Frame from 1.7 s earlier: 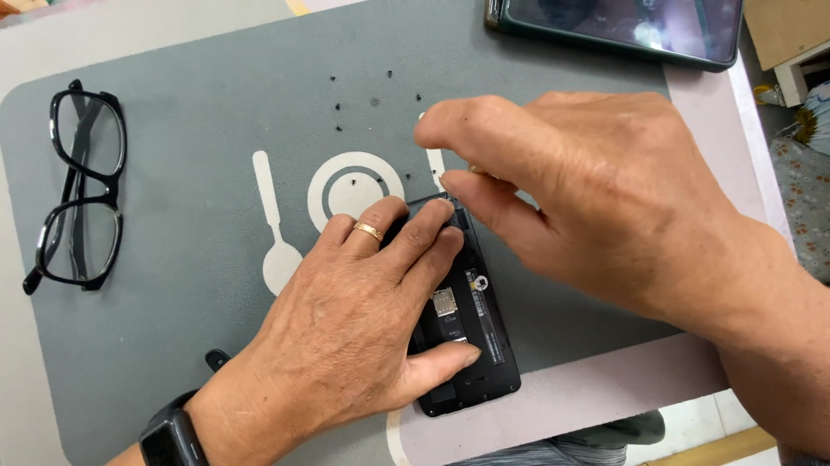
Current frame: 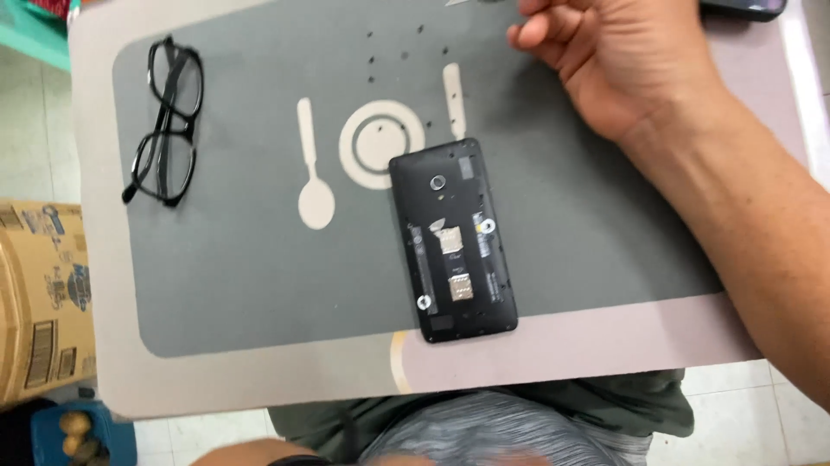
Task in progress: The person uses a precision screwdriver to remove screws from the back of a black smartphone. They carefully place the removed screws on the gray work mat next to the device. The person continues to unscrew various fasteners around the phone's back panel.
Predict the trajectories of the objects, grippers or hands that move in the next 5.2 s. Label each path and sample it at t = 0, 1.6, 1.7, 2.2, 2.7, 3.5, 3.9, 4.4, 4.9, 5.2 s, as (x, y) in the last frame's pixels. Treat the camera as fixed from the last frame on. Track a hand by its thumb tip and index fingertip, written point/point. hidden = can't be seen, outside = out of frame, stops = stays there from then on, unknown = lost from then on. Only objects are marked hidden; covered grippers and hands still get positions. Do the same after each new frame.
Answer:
gold precision screwdriver: (464, 3) hidden hidden hidden (492, 45) (449, 65) (448, 70) (476, 84) (518, 345) (465, 374)
tiny black screw: (380, 128) (380, 128) (380, 128) (380, 128) (380, 128) (380, 128) (382, 132) (385, 154) (441, 322) (425, 341)
left hand: outside (438, 336)/(410, 297) (437, 342)/(410, 298) (419, 351)/(395, 297) (443, 380)/(409, 304) (450, 386)/(422, 303) (449, 387)/(424, 301) (448, 383)/(413, 294) (444, 375)/(411, 285) (445, 375)/(408, 289)

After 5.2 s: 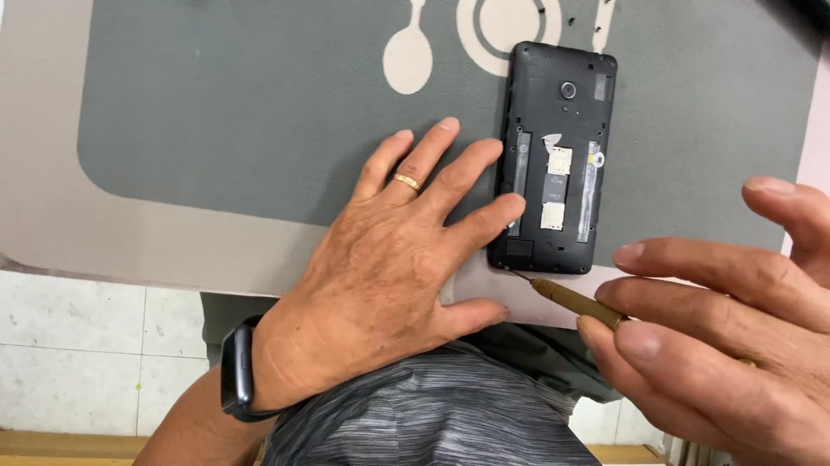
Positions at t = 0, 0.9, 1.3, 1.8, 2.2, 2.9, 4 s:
gold precision screwdriver: (590, 308) (567, 297) (568, 299) (587, 314) (514, 272) (526, 277) (520, 271)
left hand: (497, 312)/(513, 204) (494, 308)/(511, 205) (495, 311)/(512, 205) (494, 312)/(513, 209) (498, 311)/(513, 222) stops
right hand: (589, 330)/(623, 334) (567, 317)/(599, 320) (567, 316)/(595, 321) (578, 351)/(572, 328) (554, 316)/(522, 287) (542, 288)/(544, 260) (533, 281)/(535, 239)

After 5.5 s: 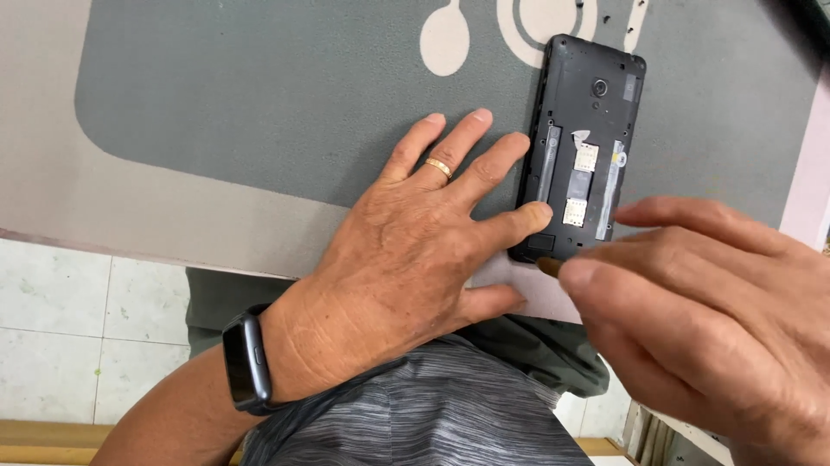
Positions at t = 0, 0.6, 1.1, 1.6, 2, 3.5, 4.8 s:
gold precision screwdriver: (551, 267) (555, 262) (715, 208) outside outside (753, 0) (777, 27)
left hand: (519, 294)/(540, 212) (515, 294)/(540, 208) (517, 296)/(548, 209) (476, 311)/(534, 221) (520, 119)/(480, 132) (558, 122)/(517, 125) (592, 176)/(550, 144)
right hand: (584, 289)/(578, 262) (582, 245)/(579, 264) (623, 423)/(654, 438) outside outside outside/(805, 2) outside

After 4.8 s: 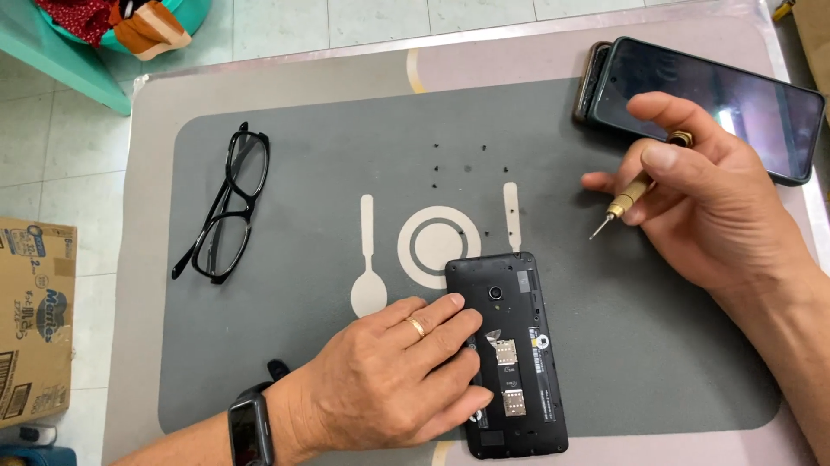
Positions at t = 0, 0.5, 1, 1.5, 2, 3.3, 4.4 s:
gold precision screwdriver: (638, 188) (636, 188) (616, 186) (517, 100) (493, 117) (552, 231) (547, 228)
tiny black screw: (436, 146) (436, 146) (436, 146) (436, 146) (439, 144) (471, 265) (471, 262)
left hand: (493, 386)/(456, 361) (499, 403)/(466, 360) (499, 377)/(470, 355) (502, 385)/(466, 354) (501, 377)/(452, 364) (500, 388)/(473, 353) (496, 384)/(468, 354)
right hand: (644, 154)/(634, 110) (641, 158)/(638, 102) (615, 167)/(625, 105) (493, 85)/(524, 97) (477, 107)/(481, 78) (545, 221)/(568, 167) (539, 221)/(559, 166)

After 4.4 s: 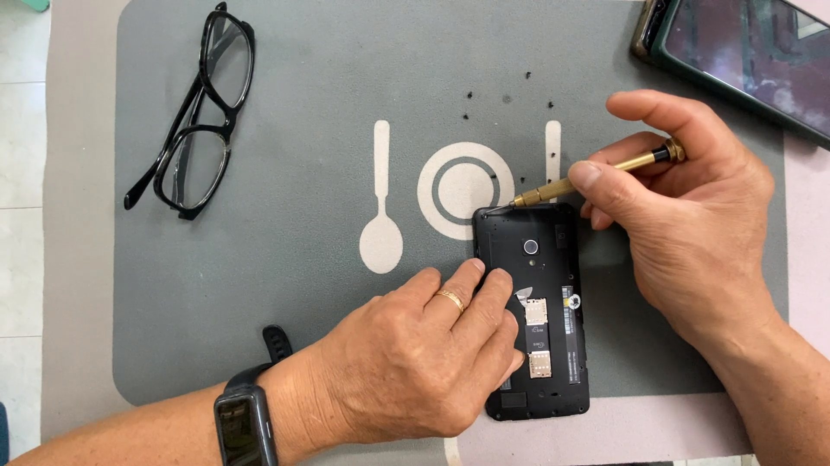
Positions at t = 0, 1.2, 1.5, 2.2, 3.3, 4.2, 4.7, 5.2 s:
gold precision screwdriver: (586, 180) (585, 175) (582, 178) (583, 178) (591, 180) (598, 195) (562, 203) (514, 214)
right hand: (580, 171)/(612, 107) (594, 161)/(614, 93) (590, 164)/(610, 94) (590, 165)/(608, 96) (592, 170)/(619, 104) (562, 185)/(524, 140) (564, 177)/(519, 145) (554, 201)/(497, 179)

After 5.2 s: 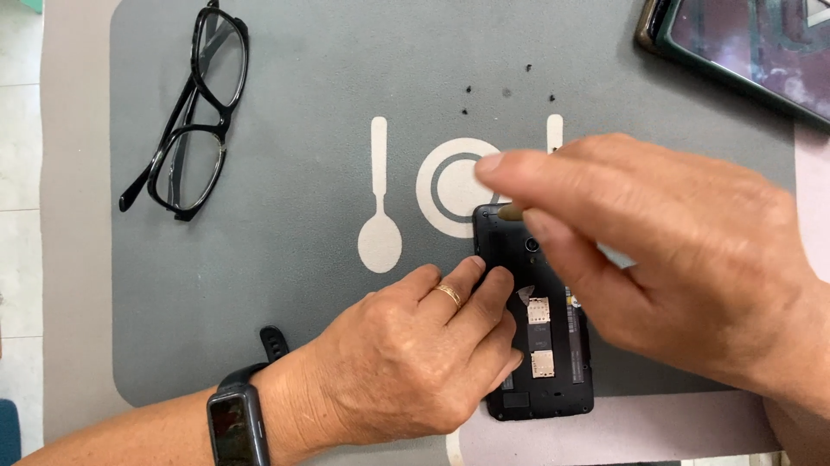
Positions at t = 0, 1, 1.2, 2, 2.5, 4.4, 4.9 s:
gold precision screwdriver: (512, 212) (499, 213) (495, 211) (500, 208) (503, 207) hidden (677, 147)
left hand: (527, 348)/(497, 317) (524, 349)/(494, 317) (523, 347)/(496, 318) (510, 330)/(493, 322) (523, 370)/(500, 304) (546, 347)/(496, 332) (543, 345)/(493, 331)
right hand: (553, 198)/(494, 177) (547, 189)/(466, 164) (529, 175)/(479, 149) (498, 178)/(473, 141) (516, 178)/(464, 133) (767, 446)/(725, 414) (710, 131)/(723, 82)

